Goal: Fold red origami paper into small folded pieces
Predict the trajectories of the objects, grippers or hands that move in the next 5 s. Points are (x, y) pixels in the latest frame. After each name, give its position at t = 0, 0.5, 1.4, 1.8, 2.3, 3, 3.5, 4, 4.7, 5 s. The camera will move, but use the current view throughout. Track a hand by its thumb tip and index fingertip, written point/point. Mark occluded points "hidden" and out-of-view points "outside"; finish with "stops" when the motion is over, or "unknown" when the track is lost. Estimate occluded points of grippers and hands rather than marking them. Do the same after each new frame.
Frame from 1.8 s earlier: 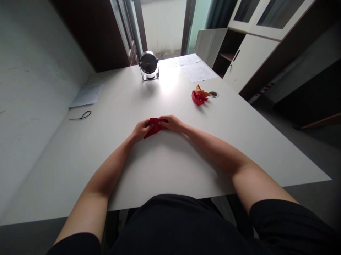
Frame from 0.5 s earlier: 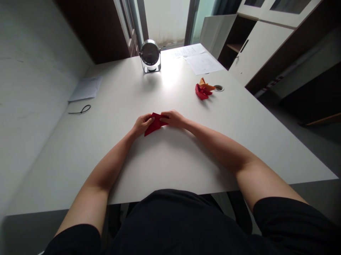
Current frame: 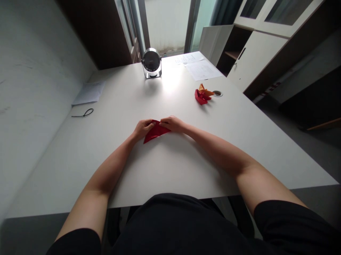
red folded origami paper: (156, 131) (156, 133) (154, 127) (153, 125) (154, 124) (154, 123) (158, 120) (162, 121) (162, 125) (159, 124)
left hand: (155, 124)/(157, 127) (155, 123)/(153, 129) (148, 118)/(149, 124) (146, 117)/(147, 123) (148, 117)/(149, 119) (147, 115)/(148, 120) (149, 116)/(149, 121) (151, 117)/(154, 124) stops
right hand: (160, 125)/(164, 128) (160, 125)/(163, 129) (164, 117)/(167, 122) (166, 113)/(167, 118) (167, 113)/(168, 116) (167, 112)/(167, 114) (162, 118)/(160, 119) (163, 121)/(168, 121) (165, 123)/(164, 123) (162, 119)/(163, 122)

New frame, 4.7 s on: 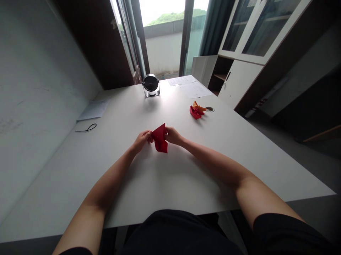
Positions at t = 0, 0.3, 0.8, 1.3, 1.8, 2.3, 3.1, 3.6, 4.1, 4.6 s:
right hand: (164, 136)/(162, 136) (160, 132)/(161, 135) (162, 128)/(163, 134) (162, 129)/(162, 134) (163, 128)/(163, 132) (160, 134)/(159, 132) unknown

